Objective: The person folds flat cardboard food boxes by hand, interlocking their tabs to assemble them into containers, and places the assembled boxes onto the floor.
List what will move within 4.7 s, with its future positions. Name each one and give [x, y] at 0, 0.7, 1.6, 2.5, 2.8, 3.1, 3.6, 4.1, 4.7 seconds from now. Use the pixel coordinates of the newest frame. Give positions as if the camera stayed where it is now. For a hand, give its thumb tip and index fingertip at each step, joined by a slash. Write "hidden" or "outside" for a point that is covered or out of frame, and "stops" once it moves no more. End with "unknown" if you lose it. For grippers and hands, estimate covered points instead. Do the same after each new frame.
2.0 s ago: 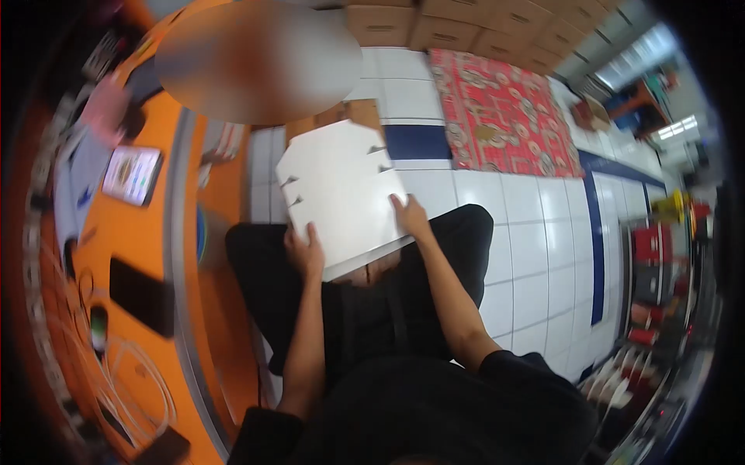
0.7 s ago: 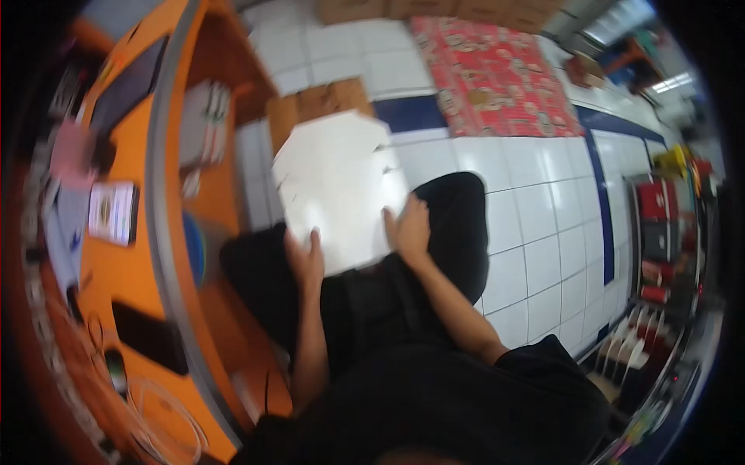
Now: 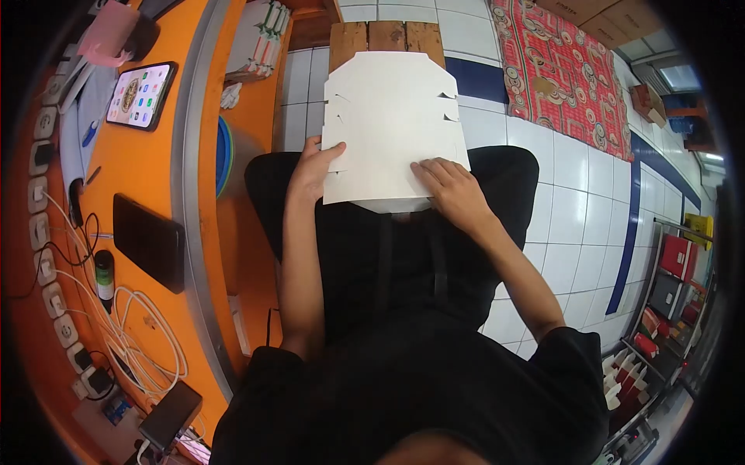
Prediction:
white cardboard food box with red and green print: [391, 130] [394, 123] [395, 117] [389, 112] [391, 104] [394, 102] [398, 108] [404, 128] [422, 127]
stack of flat white cardboard box blanks: [391, 135] [394, 127] [395, 123] [389, 117] [391, 111] [394, 115] [397, 115] [403, 133] [423, 132]
left hand: [345, 141]/[330, 138] [381, 185]/[391, 169] [379, 182]/[383, 161] [361, 176]/[370, 155] [368, 162]/[371, 148] [377, 143]/[364, 137] [388, 172]/[381, 165] [353, 186]/[345, 197] [354, 173]/[351, 179]
right hand: [430, 189]/[418, 163] [424, 188]/[419, 167] [427, 182]/[421, 162] [418, 183]/[409, 161] [417, 168]/[416, 157] [414, 143]/[425, 143] [433, 174]/[424, 165] [450, 179]/[446, 189] [456, 186]/[452, 189]

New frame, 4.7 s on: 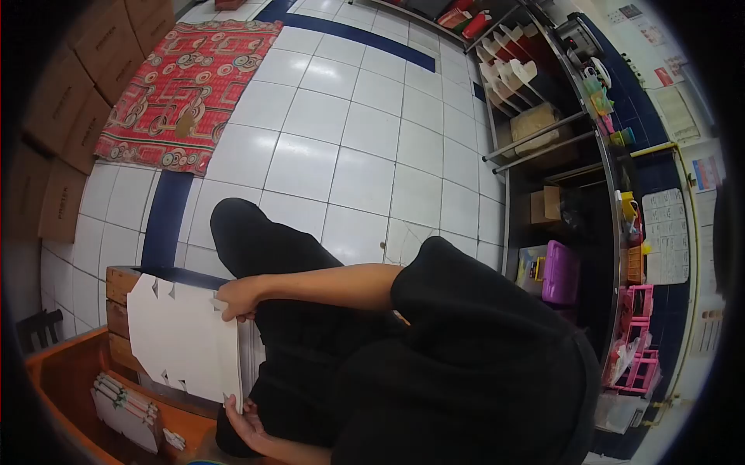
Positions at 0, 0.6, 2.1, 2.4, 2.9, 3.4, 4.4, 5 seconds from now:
white cardboard food box with red and green print: [184, 337] [187, 335] [195, 357] [194, 349] [200, 354] [207, 354] [191, 350] [186, 348]
stack of flat white cardboard box blanks: [187, 337] [190, 335] [199, 358] [197, 350] [201, 354] [209, 353] [193, 350] [188, 348]
left hand: [225, 394]/[232, 393] [238, 380]/[245, 386] [246, 399]/[233, 401] [221, 401]/[229, 399] [212, 393]/[216, 387] [217, 386]/[214, 388] [216, 384]/[220, 392] [201, 388]/[200, 386]
right hand: [231, 319]/[236, 317] [239, 319]/[238, 314] [214, 311]/[226, 291] [223, 305]/[225, 288] [214, 314]/[216, 304] [216, 324]/[213, 306] [219, 324]/[214, 315] [195, 317]/[196, 307]

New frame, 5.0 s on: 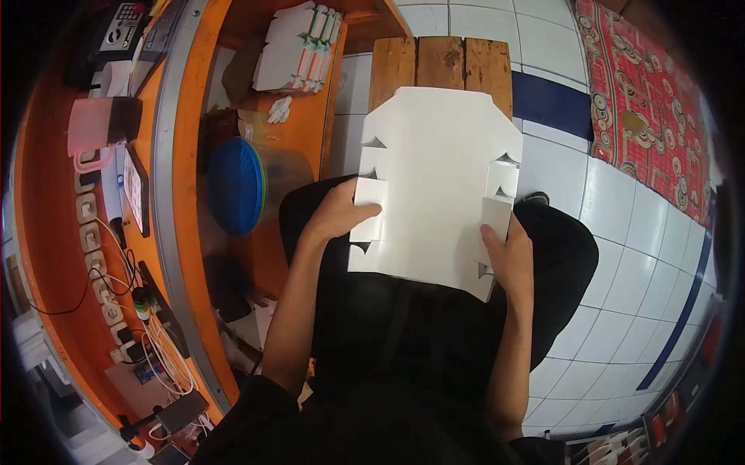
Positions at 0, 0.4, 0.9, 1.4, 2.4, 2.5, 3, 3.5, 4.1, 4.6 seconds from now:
white cardboard food box with red and green print: [435, 192] [435, 194] [433, 211] [428, 221] [433, 207] [436, 207] [427, 200] [437, 204] [438, 235] [421, 230]
stack of flat white cardboard box blanks: [435, 195] [435, 197] [433, 214] [429, 223] [432, 211] [435, 211] [425, 200] [437, 204] [438, 235] [423, 219]
left hand: [377, 207]/[377, 196] [395, 212]/[382, 203] [383, 249]/[380, 216] [386, 245]/[380, 238] [379, 183]/[376, 185] [390, 187]/[382, 185] [377, 179]/[383, 173] [381, 186]/[372, 173] [422, 229]/[402, 199] [441, 231]/[438, 196]
right hand: [486, 225]/[493, 217] [479, 232]/[486, 226] [480, 271]/[497, 240] [472, 260]/[481, 258] [494, 207]/[511, 202] [485, 202]/[501, 197] [478, 190]/[480, 185] [491, 189]/[505, 176] [425, 153]/[424, 145] [423, 237]/[419, 229]

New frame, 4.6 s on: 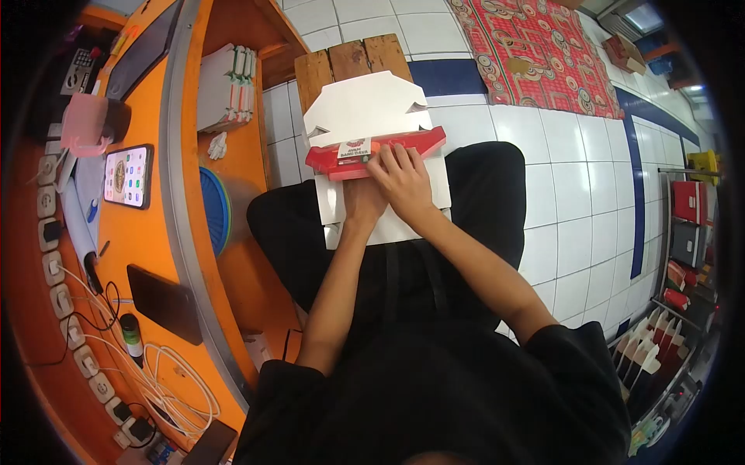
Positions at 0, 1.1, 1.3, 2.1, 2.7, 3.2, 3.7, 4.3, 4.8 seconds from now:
white cardboard food box with red and green print: [376, 172] [372, 176] [366, 163] [379, 139] [371, 144] stops
stack of flat white cardboard box blanks: [375, 163] [374, 170] [369, 159] [377, 145] [370, 148] [371, 152] [358, 142] [359, 144] [375, 218]
left hand: [391, 175]/[378, 149] [399, 216]/[388, 192] [400, 214]/[387, 192] [380, 196]/[358, 178] [340, 194]/[320, 180] [330, 187]/[319, 174] [319, 195]/[309, 189] [338, 203]/[333, 185] [352, 173]/[343, 152]
right hand: [381, 168]/[377, 158] [388, 140]/[374, 135] [384, 129]/[370, 122] [386, 79]/[396, 42] [428, 174]/[445, 159] [435, 154]/[442, 148] [417, 172]/[438, 146] [432, 177]/[424, 150] [426, 186]/[415, 158]

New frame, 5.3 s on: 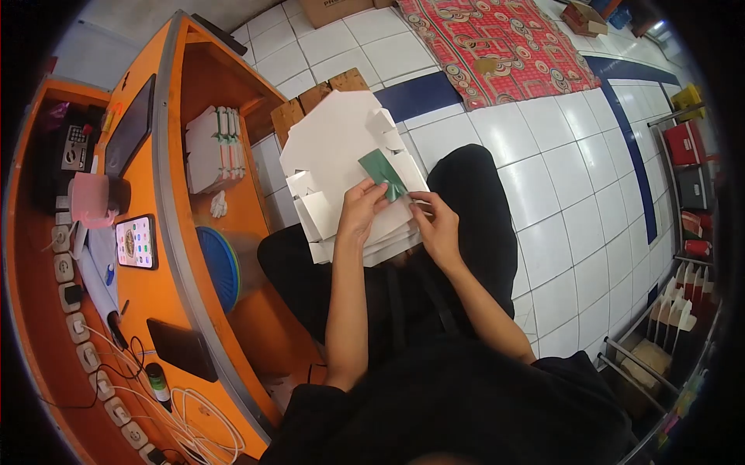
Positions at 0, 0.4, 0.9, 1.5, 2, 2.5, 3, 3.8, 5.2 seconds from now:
white cardboard food box with red and green print: [348, 169] [342, 177] [320, 179] [288, 191] [302, 181] [317, 181] [337, 203] [324, 192] [425, 27]
white cardboard food box with red and green print: hidden hidden hidden [279, 267] [279, 267] [279, 267] [279, 267] [279, 267] [310, 194]
left hand: [383, 182]/[389, 178] [399, 202]/[400, 189] [306, 205]/[321, 202] [324, 192]/[321, 192] [351, 196]/[346, 191] [312, 194]/[314, 198] [332, 210]/[332, 214] [387, 184]/[382, 186] [324, 230]/[299, 219]
right hand: [411, 208]/[413, 189] [398, 197]/[403, 189] [415, 183]/[415, 172] [361, 248]/[353, 231] [368, 220]/[375, 218] [351, 228]/[349, 216] [345, 222]/[338, 204] [383, 158]/[391, 161] [403, 194]/[412, 168]

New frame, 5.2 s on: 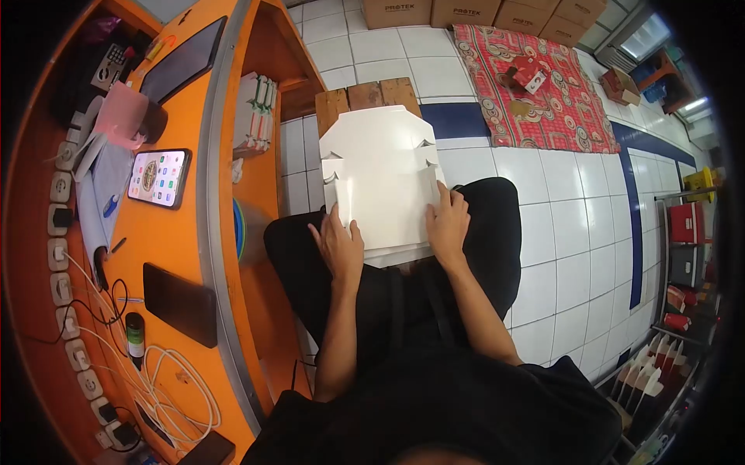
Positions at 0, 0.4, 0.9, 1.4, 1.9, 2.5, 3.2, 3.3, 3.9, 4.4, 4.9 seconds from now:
white cardboard food box with red and green print: [382, 177] [374, 170] [380, 165] [388, 163] [389, 171] [364, 178] [354, 167] [359, 163] [381, 168] [397, 188] [388, 187]
left hand: [349, 221]/[327, 204] [345, 219]/[333, 202] [384, 194]/[377, 186] [420, 188]/[423, 187] [420, 215]/[425, 200] [364, 202]/[360, 193] [377, 184]/[370, 189] [387, 187]/[378, 190] [346, 183]/[344, 191] [365, 208]/[362, 208] [350, 204]/[342, 212]
right hand: [432, 206]/[446, 184] [429, 196]/[436, 179] [431, 218]/[418, 193] [432, 215]/[437, 203] [431, 206]/[436, 202] [445, 208]/[445, 194] [405, 228]/[412, 225] [408, 222]/[414, 222] [384, 232]/[386, 222] [372, 225]/[370, 207] [427, 161]/[432, 163]

